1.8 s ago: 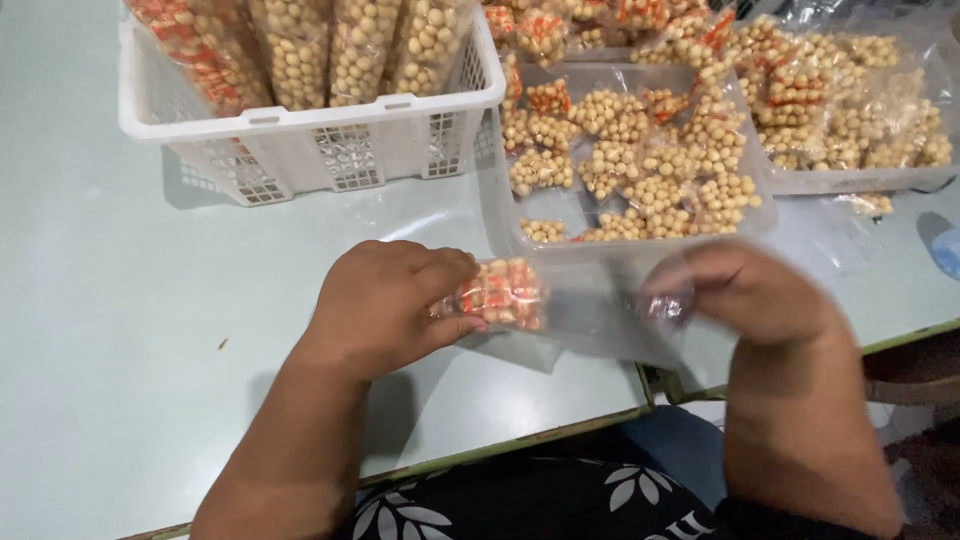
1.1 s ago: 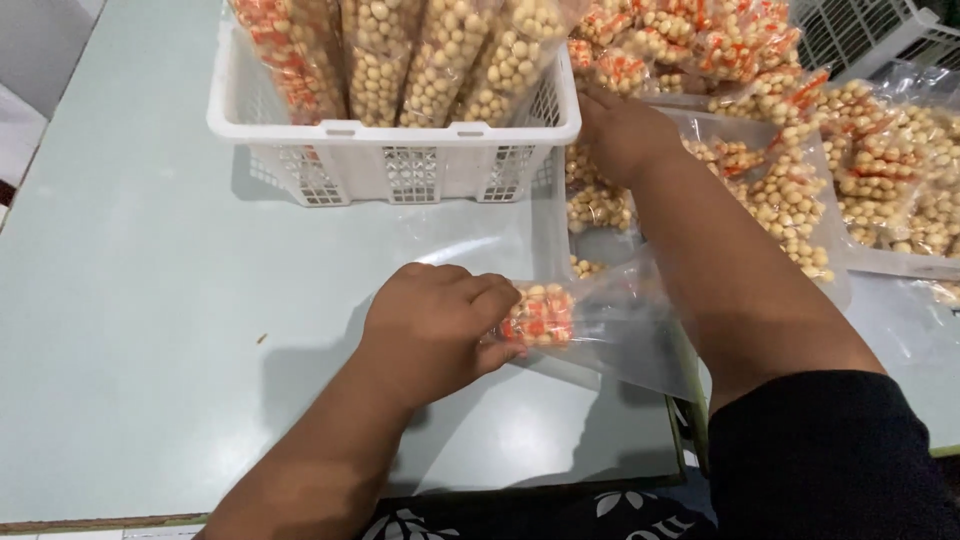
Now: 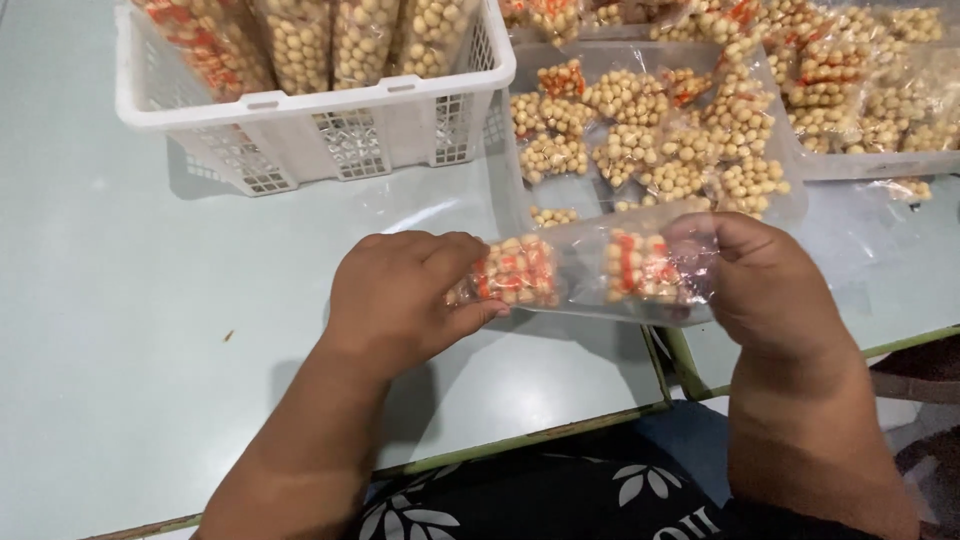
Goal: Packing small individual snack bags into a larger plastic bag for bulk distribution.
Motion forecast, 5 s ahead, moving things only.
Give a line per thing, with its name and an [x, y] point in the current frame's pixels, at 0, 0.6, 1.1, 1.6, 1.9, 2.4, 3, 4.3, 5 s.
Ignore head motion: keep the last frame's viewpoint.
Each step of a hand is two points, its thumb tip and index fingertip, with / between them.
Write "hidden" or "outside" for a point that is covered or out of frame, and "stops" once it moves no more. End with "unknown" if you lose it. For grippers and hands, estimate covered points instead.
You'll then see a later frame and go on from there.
large clear plastic bag: [578, 270] [602, 296] [597, 327] [573, 320] [556, 312] [562, 254] [582, 257] [509, 242] [458, 179]
small snack packet: [642, 266] [568, 293] [539, 329] [524, 320] hidden hidden hidden hidden hidden
left hand: [499, 306]/[472, 258] [520, 342]/[505, 271] [524, 348]/[531, 282] [538, 336]/[536, 268] [521, 326]/[543, 276] [498, 315]/[492, 229] [560, 353]/[514, 239] [523, 328]/[502, 276] [461, 293]/[437, 225]
right hand: [672, 252]/[660, 251] [602, 300]/[580, 274] [566, 334]/[541, 306] [540, 323]/[538, 317] [514, 347]/[503, 341] [648, 367]/[616, 287] [560, 334]/[589, 251] [531, 334]/[521, 279] [536, 316]/[523, 265]

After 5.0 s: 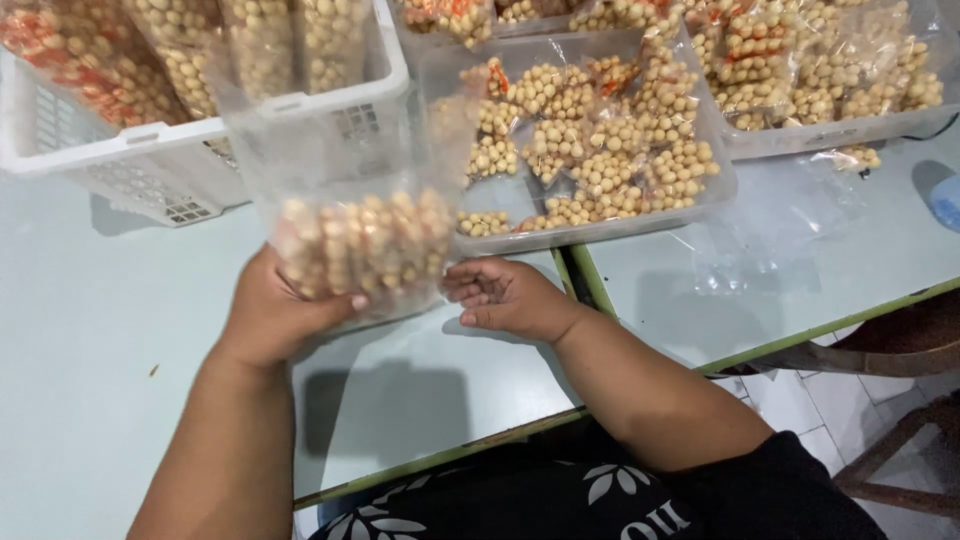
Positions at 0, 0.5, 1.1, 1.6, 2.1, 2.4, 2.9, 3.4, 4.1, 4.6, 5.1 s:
large clear plastic bag: [357, 195] [338, 191] [344, 211] [354, 202] [385, 227] [419, 256] [429, 276] [434, 304] [426, 314] [423, 311] [423, 280]
small snack packet: hidden hidden hidden hidden [545, 139] [573, 237] [511, 243] [477, 300] [458, 315] [446, 311] [453, 282]
left hand: [372, 310]/[343, 244] [334, 301]/[289, 246] [297, 315]/[263, 268] [301, 321]/[265, 261] [310, 319]/[271, 244] [322, 325]/[301, 252] [333, 336]/[316, 267] [331, 348]/[321, 279] [315, 348]/[312, 288] [300, 353]/[305, 285] [315, 344]/[296, 274]
right hand: [464, 325]/[451, 274] [467, 309]/[460, 298] [484, 164]/[482, 173] [462, 130]/[473, 138] [567, 102]/[541, 109] [586, 236]/[605, 211] [541, 272]/[528, 244] [527, 350]/[499, 314] [486, 336]/[464, 294] [476, 341]/[477, 324] [487, 113]/[458, 92]

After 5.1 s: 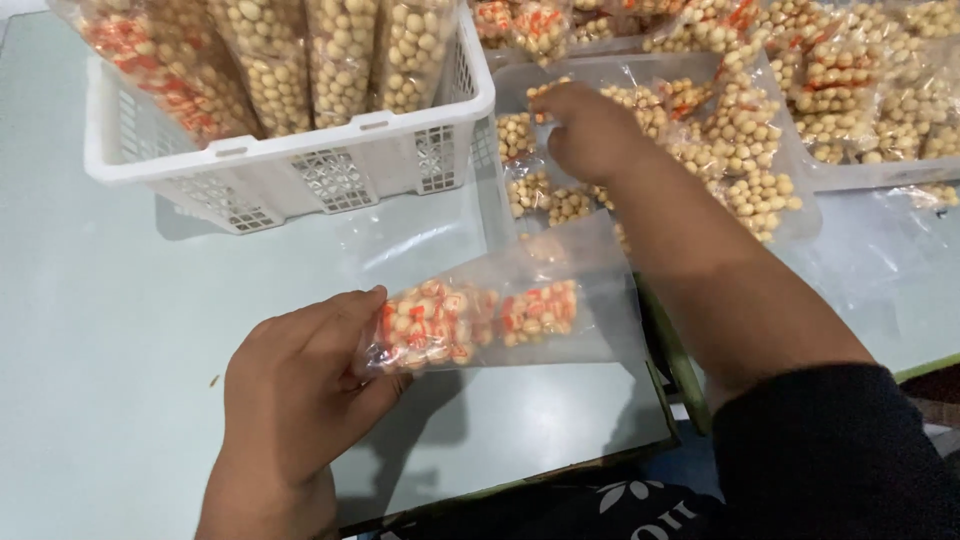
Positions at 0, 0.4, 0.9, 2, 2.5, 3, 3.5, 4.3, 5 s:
large clear plastic bag: [507, 307] [505, 310] [497, 299] [528, 353] [539, 338] [544, 342] [525, 319] [521, 321] [535, 353]
small snack packet: [514, 137] [521, 158] [673, 179] [567, 353] [563, 338] [564, 339] [558, 314] [552, 321] hidden
small snack packet: [546, 96] [546, 96] [546, 96] [546, 96] [546, 96] [533, 133] [641, 118] [622, 300] [554, 351]
left hand: [394, 369]/[382, 296] [393, 371]/[381, 300] [408, 359]/[377, 293] [431, 390]/[417, 319] [436, 393]/[417, 319] [440, 385]/[420, 323] [435, 372]/[408, 311] [430, 369]/[407, 308] [429, 385]/[417, 322]
right hand: [564, 134]/[533, 111] [539, 176]/[527, 145] [665, 198]/[665, 180] [735, 245]/[716, 245] [593, 117]/[573, 88] [538, 134]/[557, 129] [644, 149]/[657, 97] [647, 285]/[640, 268] [579, 414]/[599, 366]

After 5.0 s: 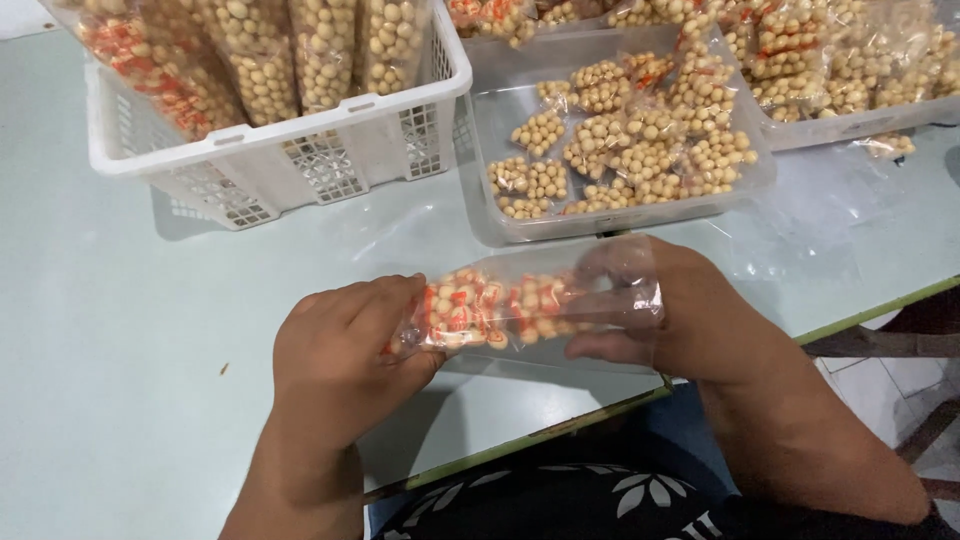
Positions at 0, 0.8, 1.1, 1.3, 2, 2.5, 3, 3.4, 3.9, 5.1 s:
large clear plastic bag: [528, 305] [511, 274] [503, 257] [494, 253] [445, 228] [463, 237] [469, 258] [499, 296] [524, 333] [687, 436]
small snack packet: [546, 300] [545, 260] [528, 239] [519, 232] hidden hidden hidden hidden hidden hidden
small snack packet: hidden hidden hidden hidden [554, 330] [526, 351] [668, 330] [681, 286] [564, 324] hidden
left hand: [432, 346]/[415, 284] [428, 330]/[394, 270] [419, 322]/[387, 261] [411, 324]/[374, 262] [381, 293]/[338, 242] [395, 307]/[358, 247] [412, 317]/[376, 257] [418, 342]/[397, 280] [432, 373]/[429, 311] [620, 491]/[619, 403]
right hand: [574, 358]/[588, 310] [669, 75]/[662, 70] [667, 98]/[654, 53] [663, 99]/[658, 84] [582, 337]/[584, 318] [546, 364]/[554, 359] [694, 301]/[658, 320] [702, 294]/[701, 267] [594, 324]/[578, 301] [693, 481]/[648, 434]

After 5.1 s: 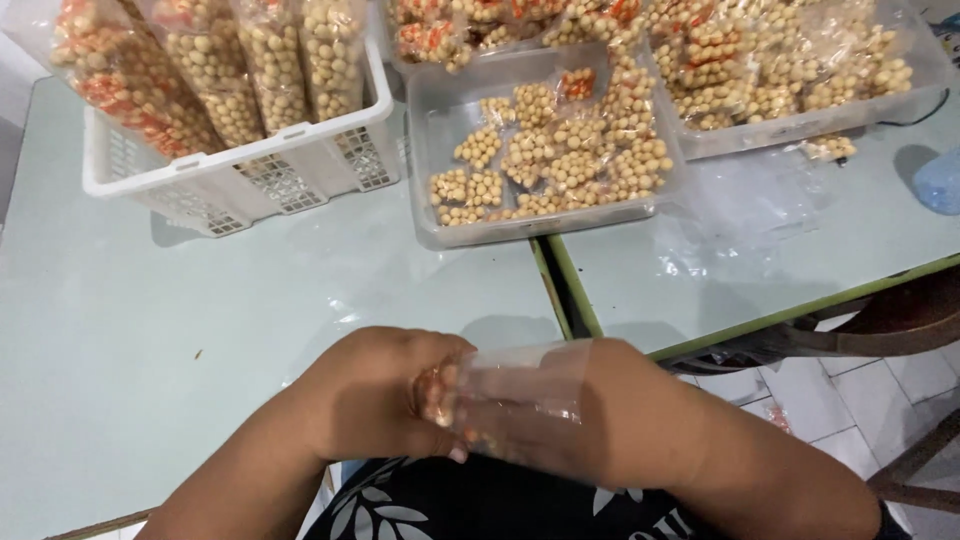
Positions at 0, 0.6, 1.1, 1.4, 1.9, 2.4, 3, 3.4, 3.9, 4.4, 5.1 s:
large clear plastic bag: [502, 405] [484, 297] [483, 288] [498, 338] [495, 331] [459, 300] [448, 294] [439, 283] [445, 262] [500, 277] [533, 287]
small snack packet: hidden hidden hidden hidden hidden hidden [596, 15] [610, 16] [574, 161] [558, 225] [528, 278]
left hand: [456, 450]/[467, 380] [432, 348]/[431, 283] [451, 344]/[439, 275] [466, 383]/[456, 301] [461, 373]/[457, 298] [413, 342]/[401, 271] [404, 336]/[390, 269] [400, 325]/[384, 268] [413, 291]/[393, 252] [474, 306]/[449, 257] [504, 334]/[490, 276]
right hand: [480, 436]/[444, 397] [588, 351]/[541, 292] [586, 311]/[529, 290] [523, 366]/[495, 353] [516, 347]/[506, 320] [664, 58]/[651, 35] [598, 46]/[599, 21] [630, 25]/[617, 5] [568, 182]/[574, 131] [567, 238]/[554, 204] [566, 293]/[516, 257]

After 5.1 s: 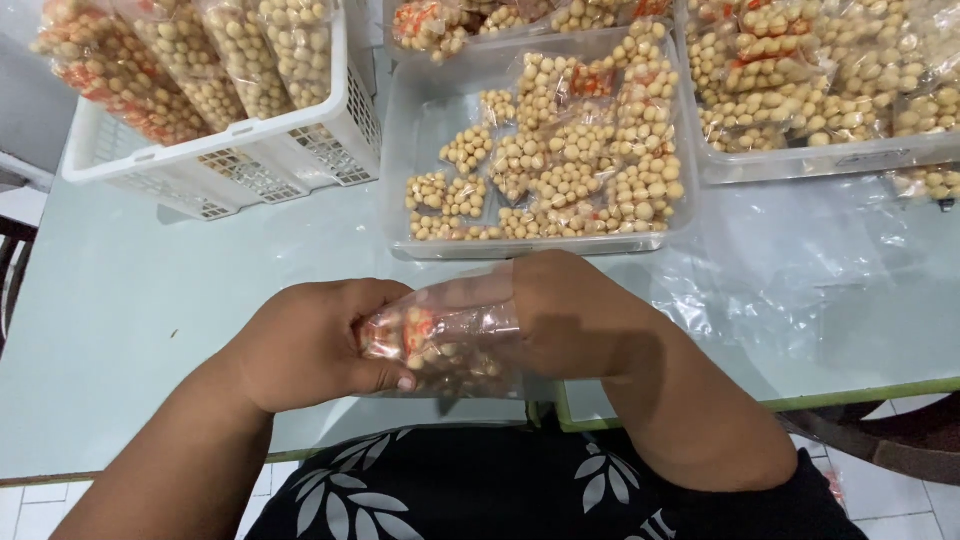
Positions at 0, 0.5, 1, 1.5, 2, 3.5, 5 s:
large clear plastic bag: [447, 337] [446, 328] [412, 272] [294, 178] [313, 176] [369, 216] [408, 138]
left hand: [409, 385]/[417, 311] [416, 385]/[417, 298] [371, 298]/[362, 237] [252, 218]/[274, 206] [269, 210]/[284, 196] [337, 247]/[322, 224] [343, 177]/[329, 112]
right hand: [469, 357]/[421, 305] [457, 340]/[420, 293] [640, 195]/[594, 181] [450, 294]/[425, 257] [444, 306]/[415, 266] [434, 314]/[422, 243] [526, 216]/[559, 233]

